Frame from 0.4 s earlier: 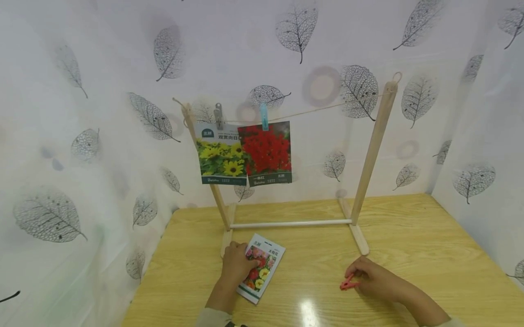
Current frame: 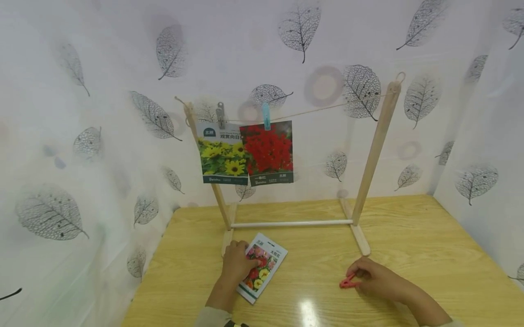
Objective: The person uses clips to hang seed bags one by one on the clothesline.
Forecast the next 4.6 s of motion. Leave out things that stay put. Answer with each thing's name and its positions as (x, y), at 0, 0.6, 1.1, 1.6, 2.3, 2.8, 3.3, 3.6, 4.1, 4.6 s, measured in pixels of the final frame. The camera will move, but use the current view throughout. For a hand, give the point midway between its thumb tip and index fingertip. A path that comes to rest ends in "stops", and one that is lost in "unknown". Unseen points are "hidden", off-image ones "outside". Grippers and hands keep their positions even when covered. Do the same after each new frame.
white seed packet with multicolored flowers: (262, 268) (261, 268) (262, 268) (264, 264) (264, 260) (266, 257) (268, 253) (270, 252) stops
red clothespin: (350, 283) (346, 280) (344, 274) (344, 274) (343, 273) (345, 269) (344, 263) (344, 260) (344, 258) (346, 256)
left hand: (253, 255) (254, 254) (255, 253) (255, 250) (255, 245) (256, 243) (256, 239) stops
right hand: (352, 282) (351, 280) (350, 277) (350, 278) (350, 276) (349, 273) (349, 267) (349, 262) (351, 256) (351, 254)

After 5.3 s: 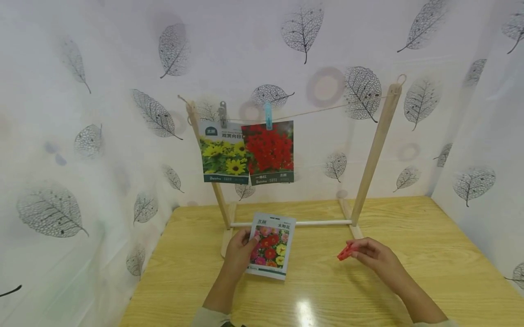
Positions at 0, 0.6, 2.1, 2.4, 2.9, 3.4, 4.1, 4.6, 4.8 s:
white seed packet with multicolored flowers: (271, 246) (273, 246) (275, 244) (274, 242) (274, 239) (277, 238) (279, 233) (281, 229) (282, 227)
red clothespin: (346, 252) (349, 243) (355, 229) (355, 224) (355, 217) (355, 210) (353, 200) (353, 193) (353, 191)
left hand: (258, 234) (259, 233) (260, 232) (259, 230) (260, 227) (262, 227) (265, 221) (266, 218) (267, 215)
right hand: (352, 252) (353, 242) (360, 226) (360, 221) (361, 214) (360, 208) (359, 199) (358, 190) (359, 187)

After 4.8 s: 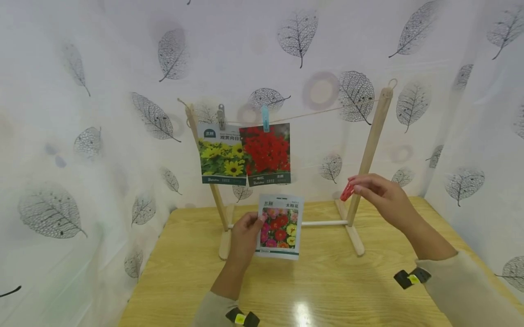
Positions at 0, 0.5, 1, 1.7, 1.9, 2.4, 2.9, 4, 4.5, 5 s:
white seed packet with multicolored flowers: (279, 227) (280, 224) (281, 219) (281, 213) (281, 211) (285, 208) (288, 202) (296, 191) (299, 185) (299, 180)
red clothespin: (348, 191) (347, 185) (345, 178) (342, 165) (341, 161) (341, 150) (336, 145) (329, 128) (322, 118) (317, 112)
left hand: (265, 216) (265, 213) (267, 210) (266, 205) (266, 204) (270, 199) (273, 194) (279, 184) (280, 179) (280, 174)
right hand: (354, 188) (352, 181) (351, 174) (348, 159) (348, 154) (350, 146) (345, 140) (334, 123) (327, 111) (320, 104)

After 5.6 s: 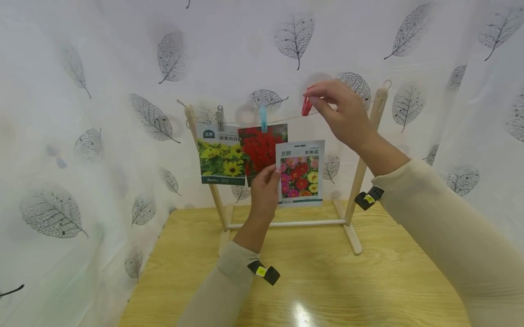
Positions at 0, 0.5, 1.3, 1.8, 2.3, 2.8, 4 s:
white seed packet with multicolored flowers: (300, 174) (299, 169) (299, 162) (298, 161) (299, 159) stops
red clothespin: (307, 105) (302, 107) (299, 108) (299, 112) (299, 116) stops
left hand: (281, 167) (281, 163) (280, 156) (280, 155) (281, 153) (282, 152) (278, 158)
right hand: (308, 97) (301, 96) (298, 97) (297, 102) (296, 105) (296, 109) (297, 112)

